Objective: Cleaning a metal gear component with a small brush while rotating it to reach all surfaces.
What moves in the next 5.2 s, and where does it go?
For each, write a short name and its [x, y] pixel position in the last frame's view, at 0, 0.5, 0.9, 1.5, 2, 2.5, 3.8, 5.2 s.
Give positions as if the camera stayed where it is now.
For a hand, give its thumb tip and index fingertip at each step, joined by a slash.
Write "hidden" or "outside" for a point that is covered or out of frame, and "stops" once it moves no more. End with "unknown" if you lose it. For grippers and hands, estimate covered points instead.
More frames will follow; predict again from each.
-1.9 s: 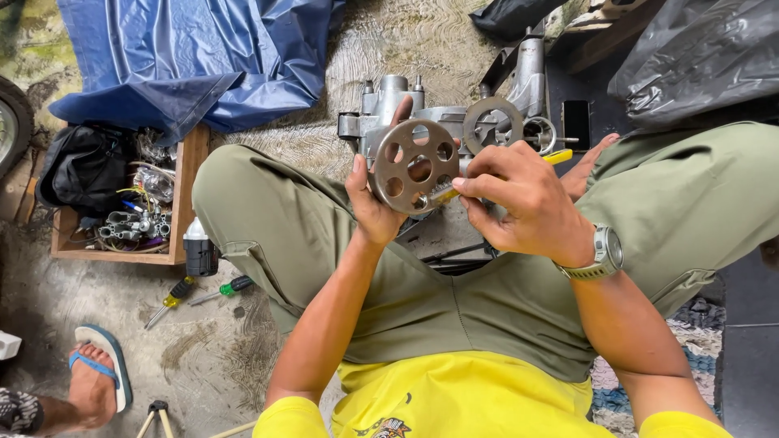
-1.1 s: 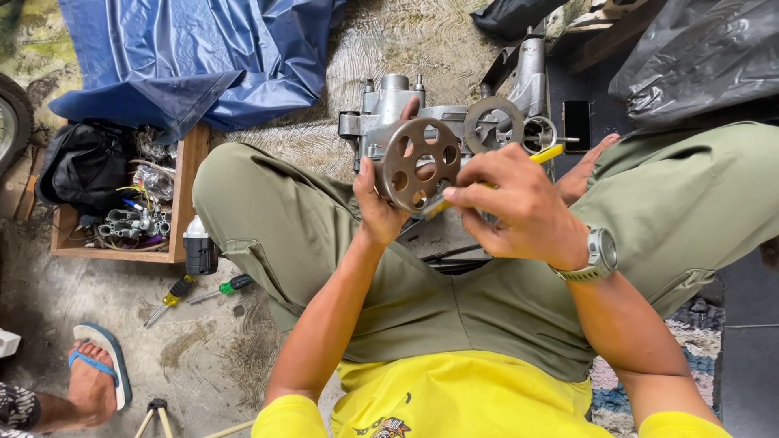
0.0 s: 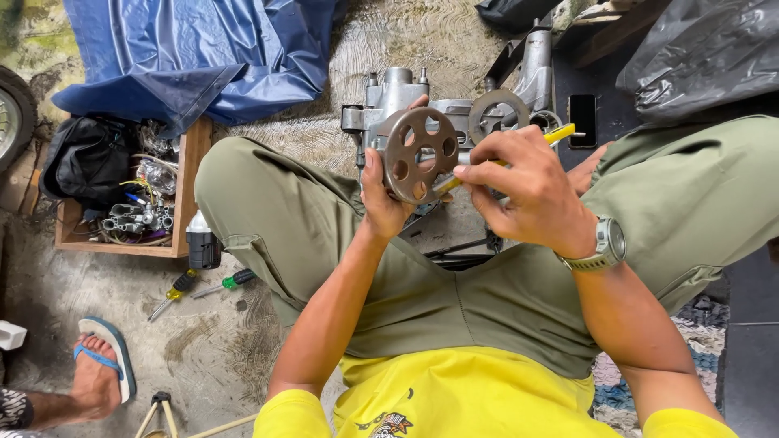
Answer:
small yellow-handled brush: [502, 161] [495, 167] [499, 164] [506, 161] [490, 177] [494, 174] [484, 180] [498, 168]
left hand: [371, 149]/[412, 104] [363, 152]/[403, 102] [360, 148]/[413, 98] [359, 147]/[415, 98] [354, 153]/[413, 101] [355, 153]/[418, 98] [355, 147]/[414, 94] [367, 152]/[402, 94]
right hand: [468, 178]/[457, 180] [463, 186]/[447, 188] [465, 179]/[454, 181] [469, 176]/[458, 176] [458, 196]/[440, 199] [462, 192]/[444, 192] [456, 196]/[439, 196] [471, 180]/[453, 181]

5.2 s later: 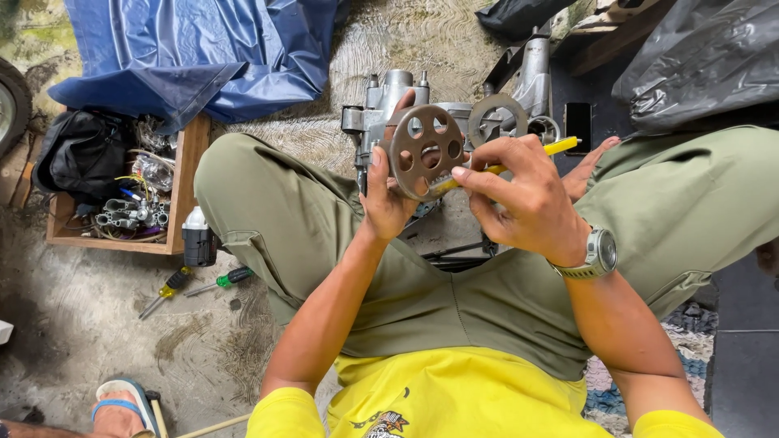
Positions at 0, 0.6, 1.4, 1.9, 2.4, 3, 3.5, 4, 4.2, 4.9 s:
small yellow-handled brush: [499, 168] [507, 163] [495, 175] [492, 179] [501, 170] [499, 168] [485, 178] [490, 178] [476, 183] [480, 184]
left hand: [370, 150]/[405, 93] [368, 155]/[408, 96] [363, 154]/[410, 97] [363, 154]/[414, 97] [363, 156]/[415, 99] [359, 150]/[413, 96] [359, 155]/[410, 98] [361, 156]/[416, 100] [365, 154]/[419, 98] [377, 158]/[428, 99]

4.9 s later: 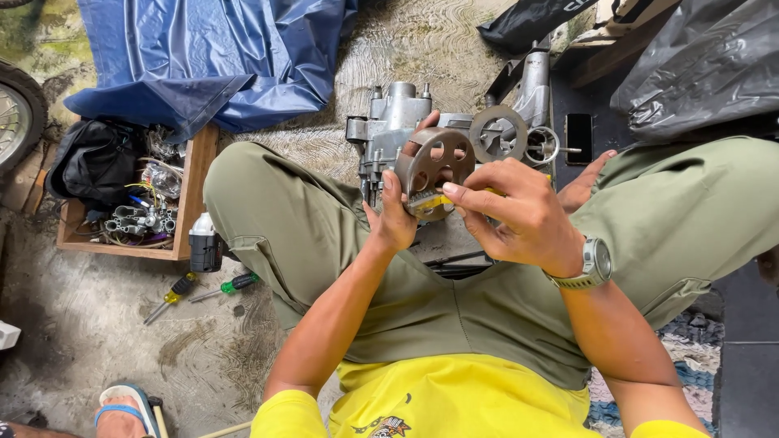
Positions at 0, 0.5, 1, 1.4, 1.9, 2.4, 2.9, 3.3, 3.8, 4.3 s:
round perforated metal clutch basket: [435, 170] [434, 174] [437, 171] [436, 173] [440, 172] [441, 175] [443, 174] [425, 167] [419, 156] [420, 158]
small yellow-handled brush: [480, 195] [495, 184] [496, 173] [494, 179] [489, 175] [500, 172] [499, 172] [510, 167] stops
left hand: [380, 169]/[430, 112] [377, 167]/[430, 113] [381, 167]/[433, 113] [381, 169]/[430, 117] [393, 172]/[436, 116] [393, 170]/[439, 114] [403, 176]/[441, 115] [437, 224]/[406, 118] [472, 197]/[392, 112] [474, 184]/[383, 108]
right hand: [462, 197]/[444, 196] [474, 184]/[460, 185] [479, 169]/[465, 168] [474, 176]/[461, 177] [470, 170]/[458, 173] [481, 168]/[473, 173] [479, 171]/[469, 175] [488, 174]/[476, 166] [483, 172]/[478, 164] [473, 180]/[474, 182]

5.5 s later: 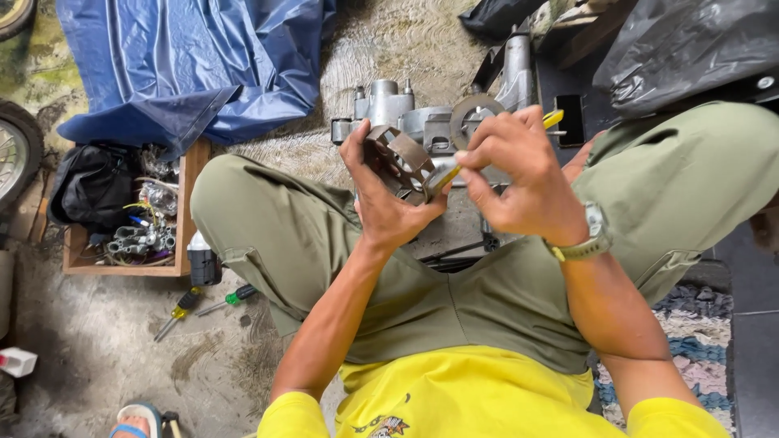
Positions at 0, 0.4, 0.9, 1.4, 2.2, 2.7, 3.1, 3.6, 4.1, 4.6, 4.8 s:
round perforated metal clutch basket: [398, 164] [400, 165] [404, 162] [407, 158] [408, 159] [415, 162] [413, 161] [415, 164] [418, 164] [423, 157] [427, 157]
small yellow-handled brush: [492, 152] [485, 160] [492, 154] [491, 156] [504, 150] [508, 151] [537, 131] [513, 145] [529, 128] [493, 149] [495, 147]
left hand: [442, 186]/[358, 118] [448, 184]/[364, 119] [457, 181]/[370, 115] [461, 180]/[375, 112] [457, 183]/[377, 106] [459, 186]/[386, 108] [456, 192]/[384, 106] [458, 192]/[387, 111] [462, 190]/[388, 110] [465, 179]/[384, 106] [470, 187]/[389, 106]
right hand: [458, 167]/[461, 169] [449, 176]/[454, 180] [456, 169]/[458, 174] [452, 170]/[455, 178] [472, 164]/[472, 170] [478, 163]/[478, 169] [513, 127]/[507, 124] [482, 155]/[479, 155] [494, 130]/[490, 130] [453, 167]/[460, 144] [459, 170]/[465, 152]

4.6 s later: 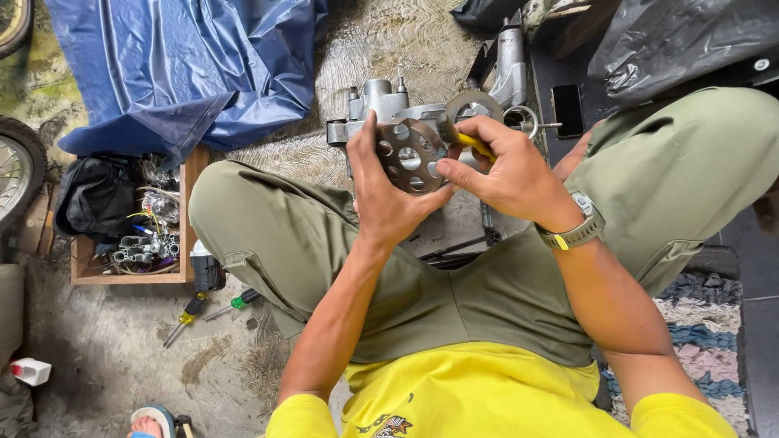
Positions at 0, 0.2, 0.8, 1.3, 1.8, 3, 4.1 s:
round perforated metal clutch basket: [411, 157] [415, 157] [426, 167] [431, 161] [421, 169] [415, 172] [416, 180]
small yellow-handled brush: [480, 146] [482, 144] [508, 132] [511, 129] [497, 142] [499, 147] [472, 174]
left hand: [455, 177]/[369, 108] [460, 185]/[375, 108] [464, 228]/[384, 120] [400, 196]/[392, 118] [362, 145]/[417, 112] [359, 155]/[409, 117] [359, 162]/[422, 125]
right hand: [441, 166]/[448, 142] [447, 169]/[453, 150] [475, 147]/[472, 131] [479, 141]/[473, 127] [463, 147]/[458, 115] [468, 160]/[457, 147] [435, 188]/[429, 178]

